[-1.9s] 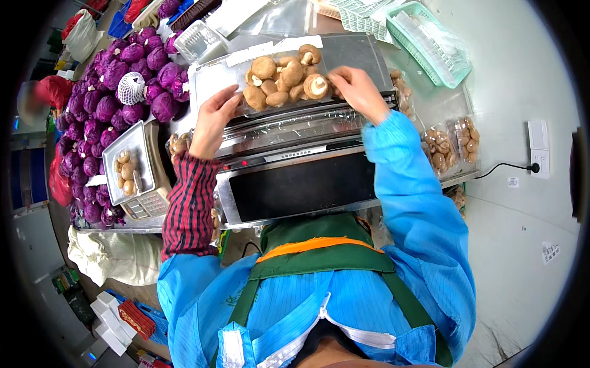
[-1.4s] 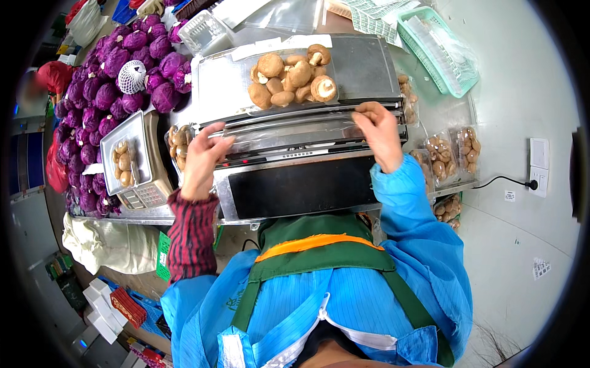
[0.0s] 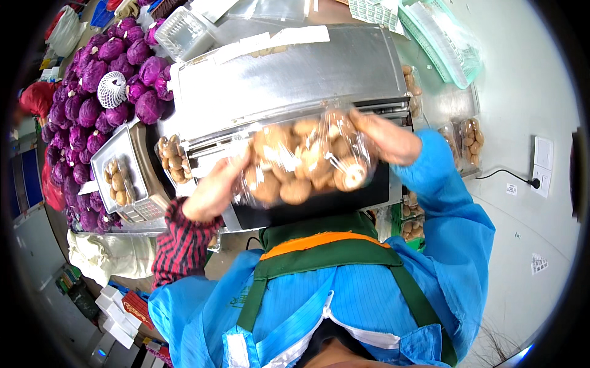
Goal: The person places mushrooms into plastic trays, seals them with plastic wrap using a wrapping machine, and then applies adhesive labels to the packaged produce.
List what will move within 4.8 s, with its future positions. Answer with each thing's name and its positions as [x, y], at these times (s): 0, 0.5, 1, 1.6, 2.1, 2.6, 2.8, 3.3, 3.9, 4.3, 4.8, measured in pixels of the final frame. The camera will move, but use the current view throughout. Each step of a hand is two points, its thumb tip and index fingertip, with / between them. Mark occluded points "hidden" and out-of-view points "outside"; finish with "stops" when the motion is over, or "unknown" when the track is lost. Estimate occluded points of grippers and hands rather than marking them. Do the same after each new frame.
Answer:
clear tray of brown mushrooms: [304, 161] [315, 212] [322, 226] [349, 264] [389, 241] [410, 252] [407, 247] [400, 257] [400, 257] [400, 257] hidden
clear tray of brown mushrooms: hidden hidden hidden hidden [391, 294] [391, 294] [391, 294] [387, 289] [392, 296] [436, 282] [401, 197]
left hand: [243, 146]/[266, 148] [261, 216]/[270, 227] [276, 227]/[280, 231] [316, 257]/[319, 233] [364, 240]/[363, 225] [397, 257]/[395, 246] [402, 257]/[399, 248] [411, 287]/[407, 282] [405, 289]/[403, 289] [438, 265]/[440, 263] [351, 214]/[350, 198]
right hand: [350, 111]/[325, 126] [358, 190]/[354, 195] [361, 213]/[355, 215] [349, 247]/[342, 239] [418, 257]/[408, 239] [418, 251]/[415, 245] [412, 250]/[410, 247] [370, 292]/[368, 290] [378, 298]/[375, 301] [424, 296]/[430, 296] [432, 187]/[436, 177]

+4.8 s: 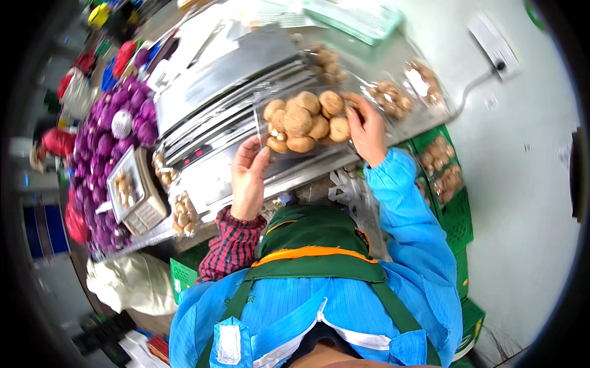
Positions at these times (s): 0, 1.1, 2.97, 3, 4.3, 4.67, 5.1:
clear tray of brown mushrooms: [305, 120] [222, 78] [257, 161] [259, 165] [271, 221] [264, 212] [360, 194]
left hand: [266, 150]/[263, 137] [189, 143]/[181, 143] [213, 140]/[237, 151] [213, 142]/[238, 153] [195, 193]/[221, 176] [217, 191]/[238, 189] [303, 236]/[317, 219]
right hand: [350, 109]/[346, 97] [284, 83]/[297, 80] [262, 119]/[265, 141] [264, 122]/[268, 144] [268, 188]/[249, 200] [331, 182]/[299, 163] [382, 217]/[372, 200]

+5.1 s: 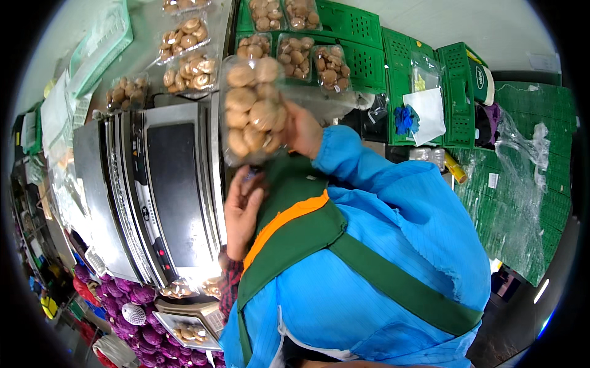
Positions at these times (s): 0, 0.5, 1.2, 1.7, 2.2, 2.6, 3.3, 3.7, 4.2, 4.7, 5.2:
clear tray of brown mushrooms: [254, 109] [355, 65] [322, 35] [291, 13] [264, 13] [367, 54] [367, 54] [367, 54] [367, 54] hidden hidden
small roll of adhesive labels: hidden hidden hidden hidden hidden hidden hidden hidden hidden [98, 116] [79, 101]
left hand: [259, 191]/[249, 168] [305, 168]/[300, 162] [305, 187]/[300, 182] [290, 205]/[286, 199] [282, 230]/[278, 222] [259, 276]/[253, 271] [233, 290]/[233, 284] [261, 248]/[261, 244] [259, 241]/[263, 239] [284, 228]/[287, 225] [270, 241]/[273, 236]
right hand: [281, 97]/[259, 100] [377, 54]/[371, 56] [301, 30]/[302, 27] [273, 28]/[275, 25] [256, 25]/[253, 26] [288, 195]/[283, 195] [294, 216]/[288, 212] [294, 219]/[287, 214] [228, 208]/[221, 209] [98, 112]/[98, 110] [81, 96]/[79, 98]

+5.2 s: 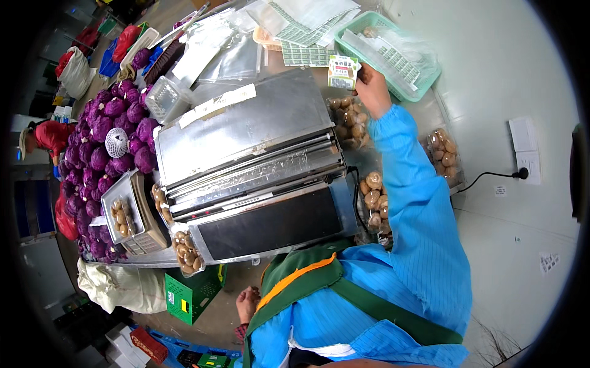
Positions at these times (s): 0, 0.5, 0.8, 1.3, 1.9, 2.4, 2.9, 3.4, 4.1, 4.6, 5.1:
small roll of adhesive labels: [343, 72] [217, 236] [197, 287] [187, 327] [171, 313] [165, 291] [158, 285] [151, 292] [155, 287] [157, 288] [160, 285]
left hand: [250, 288]/[254, 289] [217, 286]/[210, 274] [203, 312]/[192, 302] [195, 327]/[186, 324] [180, 315]/[174, 310] [163, 293]/[167, 286] [154, 288]/[159, 283] [152, 295]/[158, 288] [155, 291]/[163, 287] [158, 293]/[165, 289] [160, 287]/[165, 281]
right hand: [350, 76]/[346, 68] [223, 237]/[215, 232] [201, 287]/[195, 284] [188, 326]/[180, 323] [170, 309]/[165, 307] [162, 285]/[156, 278] [156, 276]/[158, 271] [155, 290]/[146, 286] [162, 284]/[158, 281] [166, 284]/[161, 281] [166, 280]/[161, 279]

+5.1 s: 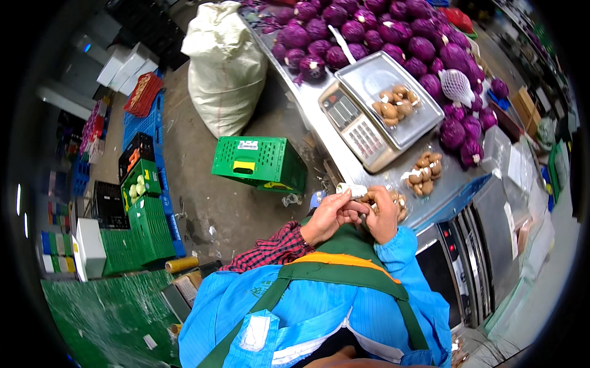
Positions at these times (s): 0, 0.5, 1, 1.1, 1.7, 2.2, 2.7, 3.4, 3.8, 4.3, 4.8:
small roll of adhesive labels: [350, 191] [345, 190] [310, 181] [306, 181] [328, 182] [349, 167] [336, 196] [330, 188] [339, 191] stops
white and green produce label: hidden hidden [336, 214] [341, 214] [390, 148] [415, 178] [354, 177] [380, 166] [434, 178] [429, 171] [428, 171]
left hand: [347, 191]/[361, 201] [340, 186]/[355, 197] [293, 174]/[309, 171] [289, 173]/[304, 168] [320, 162]/[328, 167] [365, 152]/[363, 158] [348, 179]/[350, 177] [344, 168]/[351, 169] [354, 172]/[359, 183] stops
right hand: [365, 203]/[367, 198] [361, 200]/[358, 195] [353, 212]/[353, 209] [351, 210]/[352, 204] [395, 157]/[393, 156] [415, 187]/[418, 185] [358, 165]/[354, 155] [387, 172]/[390, 171] [437, 182]/[437, 184] [432, 175]/[432, 177] [431, 176]/[432, 178]

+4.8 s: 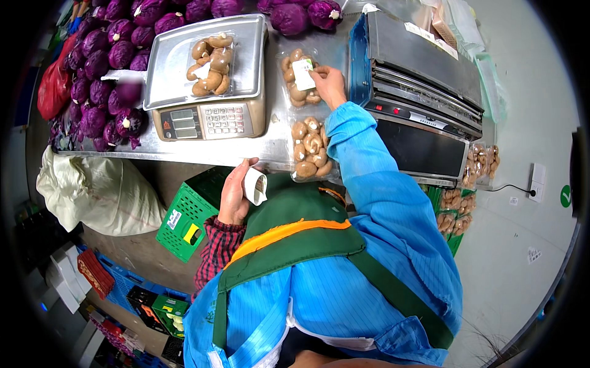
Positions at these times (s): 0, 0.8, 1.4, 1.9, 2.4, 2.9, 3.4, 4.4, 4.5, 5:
small roll of adhesive labels: [255, 186] [254, 177] [235, 144] [233, 151] [246, 153] [242, 154] [240, 165] [237, 160] stops
left hand: [245, 161]/[258, 161] [235, 156]/[256, 152] [222, 152]/[212, 133] [226, 153]/[234, 154] [230, 147]/[242, 149] [227, 153]/[239, 160] [225, 162]/[235, 164] [220, 159]/[231, 159] [222, 156]/[233, 158] [223, 153]/[232, 157]
right hand: [310, 73]/[313, 73] [308, 90]/[310, 67] [251, 149]/[247, 125] [244, 153]/[238, 137] [256, 154]/[253, 143] [256, 156]/[253, 146] [255, 166]/[253, 159] [252, 160]/[250, 149] stops

